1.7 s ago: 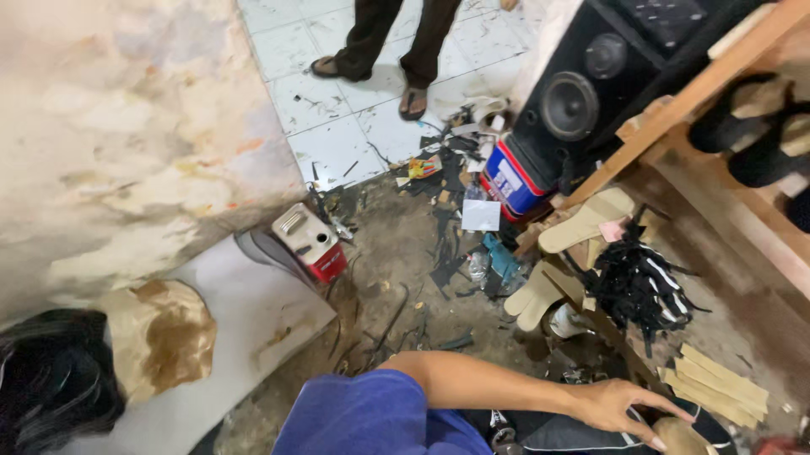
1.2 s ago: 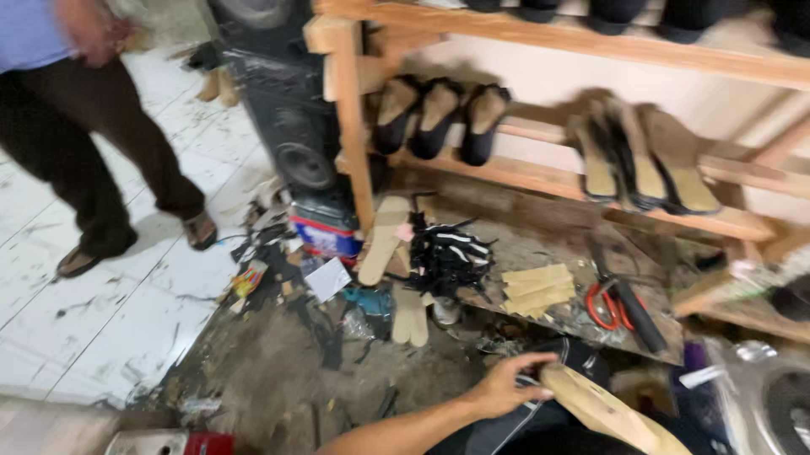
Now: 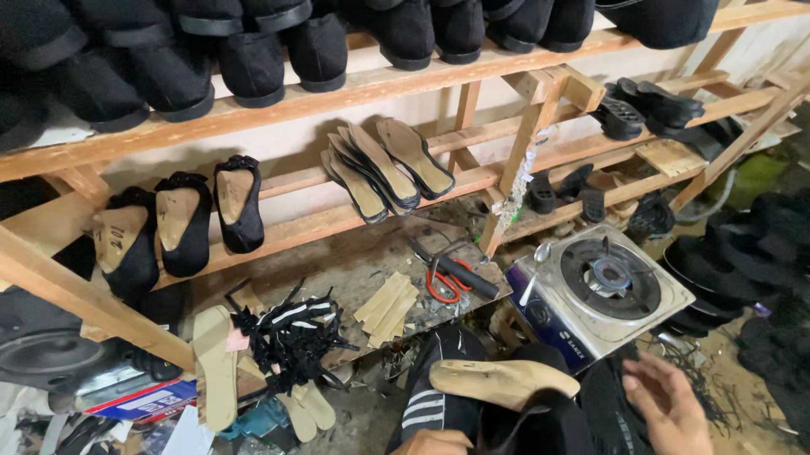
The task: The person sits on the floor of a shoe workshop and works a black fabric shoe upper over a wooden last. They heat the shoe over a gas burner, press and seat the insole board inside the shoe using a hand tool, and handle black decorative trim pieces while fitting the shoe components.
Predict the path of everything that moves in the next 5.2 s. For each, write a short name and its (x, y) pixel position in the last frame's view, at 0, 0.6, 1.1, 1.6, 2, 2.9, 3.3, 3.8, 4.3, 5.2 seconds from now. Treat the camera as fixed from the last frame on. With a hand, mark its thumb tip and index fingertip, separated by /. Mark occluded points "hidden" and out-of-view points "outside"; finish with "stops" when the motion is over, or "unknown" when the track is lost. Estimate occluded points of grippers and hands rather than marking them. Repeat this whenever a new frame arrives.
black fabric shoe upper: (532, 430) (511, 424) (492, 420) outside outside outside outside (471, 446) (447, 415) (580, 362)
black flat shoe with buckle bow: (658, 19) (647, 23) (638, 26) (504, 304) (492, 334) (477, 369) (479, 370) (648, 46) hidden hidden

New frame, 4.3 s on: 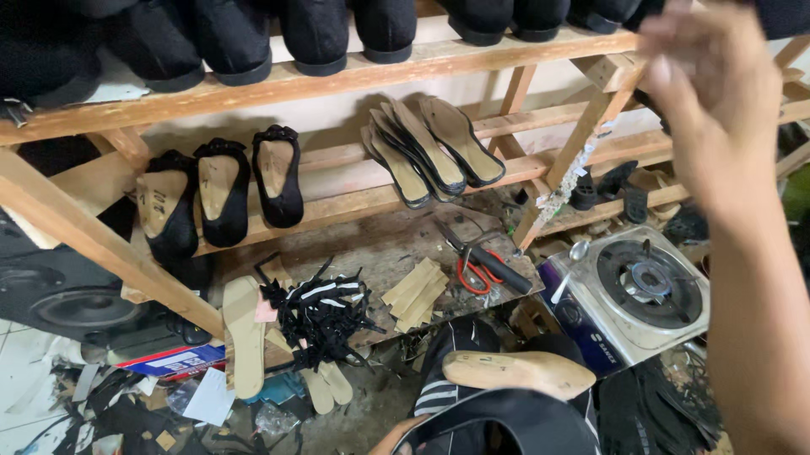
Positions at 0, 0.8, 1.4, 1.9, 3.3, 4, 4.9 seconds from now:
black fabric shoe upper: (500, 423) (676, 395) (736, 227) (781, 273) (672, 425) (598, 390) (562, 358)
left hand: (417, 438)/(431, 414) (557, 358)/(563, 350) (658, 237)/(656, 227) (712, 274)/(705, 263) (525, 373)/(539, 368) (559, 400)/(566, 372) (454, 359)/(461, 333)
right hand: (647, 67)/(663, 17) outside (577, 452)/(577, 445) (568, 429)/(567, 424) (706, 445)/(693, 423) (639, 408)/(626, 398) (631, 383)/(628, 384)

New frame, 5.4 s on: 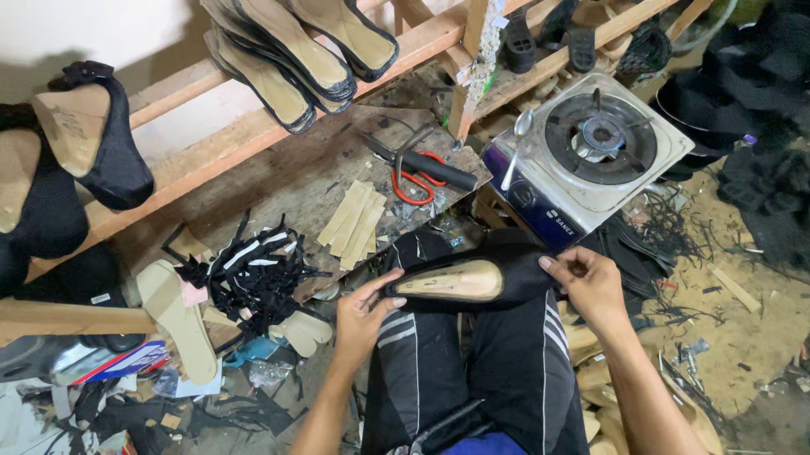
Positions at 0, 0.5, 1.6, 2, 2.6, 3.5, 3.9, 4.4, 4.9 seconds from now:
wooden shoe last: (456, 281) (470, 281) (518, 308) (516, 304) (489, 307) (514, 306) (496, 302) (478, 287) (457, 270)
black fabric shoe upper: (506, 274) (522, 276) (513, 284) (514, 279) (521, 290) (514, 283) (504, 281) (508, 302) (480, 269)
left hand: (401, 303)/(398, 275) (415, 302)/(414, 274) (467, 342)/(461, 300) (468, 335)/(461, 293) (433, 327)/(434, 295) (469, 338)/(463, 294) (442, 320)/(440, 286) (547, 368)/(553, 314) (493, 282)/(483, 245)
right hand: (545, 263)/(555, 269) (564, 266)/(566, 272) (585, 292)/(585, 294) (584, 290)/(586, 291) (579, 293)/(583, 296) (576, 287)/(566, 284) (580, 286)/(577, 290) (604, 293)/(595, 294) (565, 310)/(559, 276)

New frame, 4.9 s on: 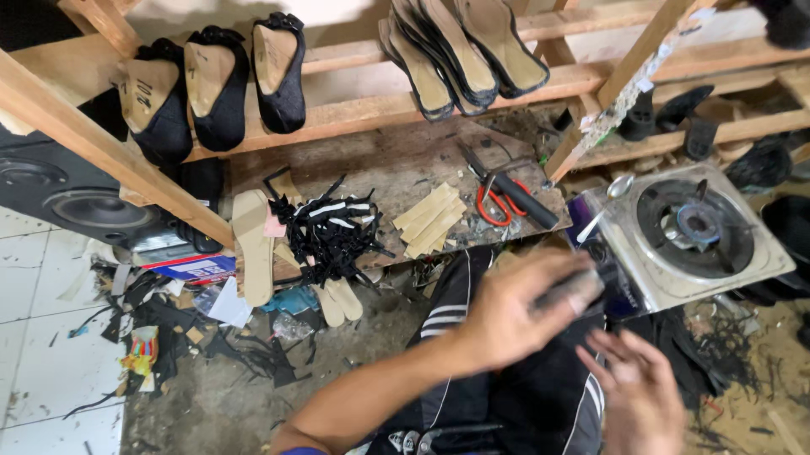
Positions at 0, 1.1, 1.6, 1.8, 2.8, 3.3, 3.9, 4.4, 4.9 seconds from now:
wooden shoe last: (538, 284) (491, 252) (501, 259) (524, 274) (537, 290) (527, 275) (505, 295) (502, 377) (496, 378)
black fabric shoe upper: (563, 291) (525, 242) (533, 249) (550, 278) (539, 274) (538, 258) (525, 278) (531, 380) (518, 386)
metal lasting pincers: (443, 439) (439, 447) (520, 399) (578, 388) (568, 309) (554, 293) (526, 318) (592, 372) (565, 344)
left hand: (571, 307)/(575, 268) (495, 227)/(486, 191) (508, 246)/(503, 206) (528, 275)/(534, 235) (539, 291)/(559, 250) (528, 271)/(551, 232) (508, 271)/(533, 247) (527, 316)/(528, 271) (516, 341)/(526, 310)
right hand: (622, 369)/(622, 337) (462, 424)/(476, 391) (516, 436)/(505, 397) (560, 414)/(557, 387) (548, 329)/(565, 329) (532, 318)/(552, 317) (516, 344)/(531, 336) (568, 392)/(564, 400) (556, 370)/(560, 357)

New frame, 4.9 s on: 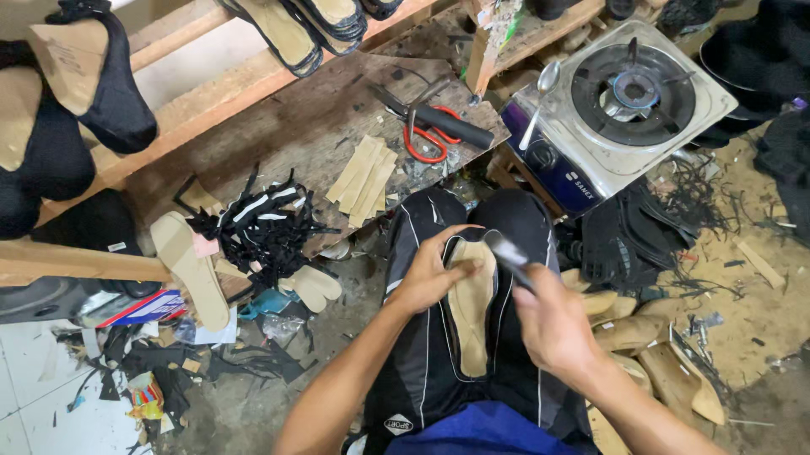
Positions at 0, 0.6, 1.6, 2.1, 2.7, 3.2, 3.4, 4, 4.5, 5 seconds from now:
wooden shoe last: (471, 307) (471, 304) (444, 215) (449, 238) (457, 257) (462, 328) (498, 368) (526, 355) stops
black fabric shoe upper: (494, 307) (496, 291) (462, 257) (413, 182) (411, 189) (433, 249) (478, 303) (500, 302) stops
metal lasting pincers: (513, 262) (492, 360) (443, 404) stops
black bow trim strap: hidden hidden hidden hidden hidden hidden hidden (239, 207) (301, 191) (376, 209)
left hand: (480, 266)/(481, 232) (482, 288)/(472, 240) (413, 208)/(427, 195) (422, 226)/(416, 202) (430, 239)/(420, 210) (441, 306)/(425, 258) (481, 368)/(466, 312) (230, 191)/(222, 188) (308, 213)/(300, 189) (378, 228)/(375, 212)
right hand: (518, 285)/(520, 270) (511, 367)/(519, 380) (467, 340)/(519, 254) (483, 314)/(505, 271) (485, 329)/(508, 286) (543, 355)/(530, 295) (537, 316)/(517, 295) (546, 304)/(520, 288) stops

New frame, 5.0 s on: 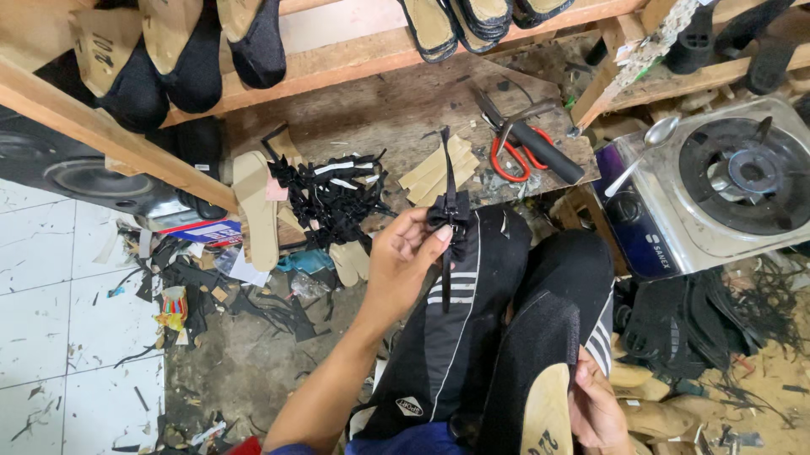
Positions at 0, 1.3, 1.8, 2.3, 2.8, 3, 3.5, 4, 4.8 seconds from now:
black bow trim strap: (449, 215) (458, 238) (464, 236) (460, 229) (469, 228) (470, 224) (482, 226) (475, 212) (468, 226)
left hand: (446, 233)/(447, 217) (449, 252)/(431, 232) (456, 257)/(441, 219) (464, 259)/(459, 258) (464, 250)/(455, 217) (459, 235)/(459, 218) (450, 223)/(454, 223) (426, 210)/(430, 223) (411, 219)/(432, 218)

